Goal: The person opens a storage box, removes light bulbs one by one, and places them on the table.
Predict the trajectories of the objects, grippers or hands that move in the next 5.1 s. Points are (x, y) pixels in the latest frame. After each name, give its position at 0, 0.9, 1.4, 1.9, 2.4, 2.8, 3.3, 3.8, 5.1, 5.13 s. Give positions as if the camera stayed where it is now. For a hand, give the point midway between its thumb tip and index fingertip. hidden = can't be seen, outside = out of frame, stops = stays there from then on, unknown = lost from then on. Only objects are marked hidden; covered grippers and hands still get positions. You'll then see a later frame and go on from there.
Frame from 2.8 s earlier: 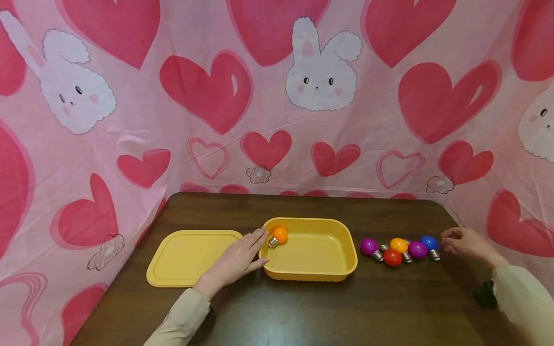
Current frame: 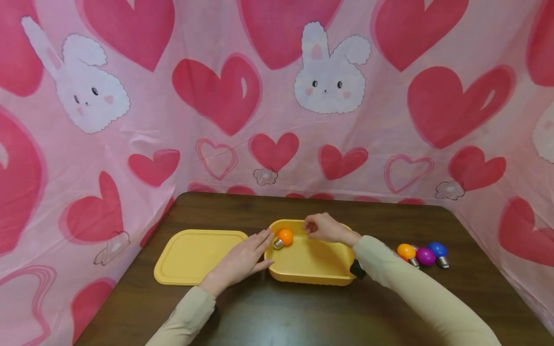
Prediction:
orange light bulb: (284, 238) (284, 238) (282, 240) (283, 249) (283, 250) (286, 248) (305, 241) (335, 230) (432, 233) (434, 233)
right hand: (307, 236) (290, 237) (288, 240) (286, 247) (284, 251) (287, 250) (308, 246) (338, 234) (441, 235) (443, 236)

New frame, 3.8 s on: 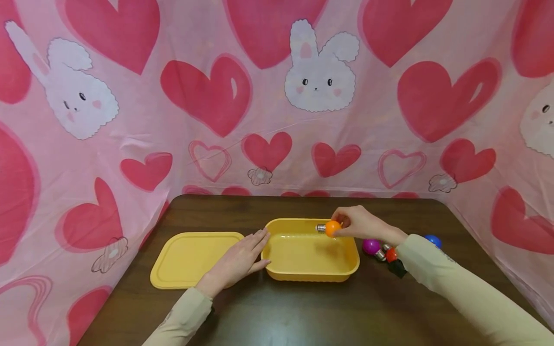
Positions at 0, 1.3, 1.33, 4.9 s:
orange light bulb: (330, 228) (425, 227) (427, 227) hidden
right hand: (333, 231) (435, 229) (436, 229) unknown

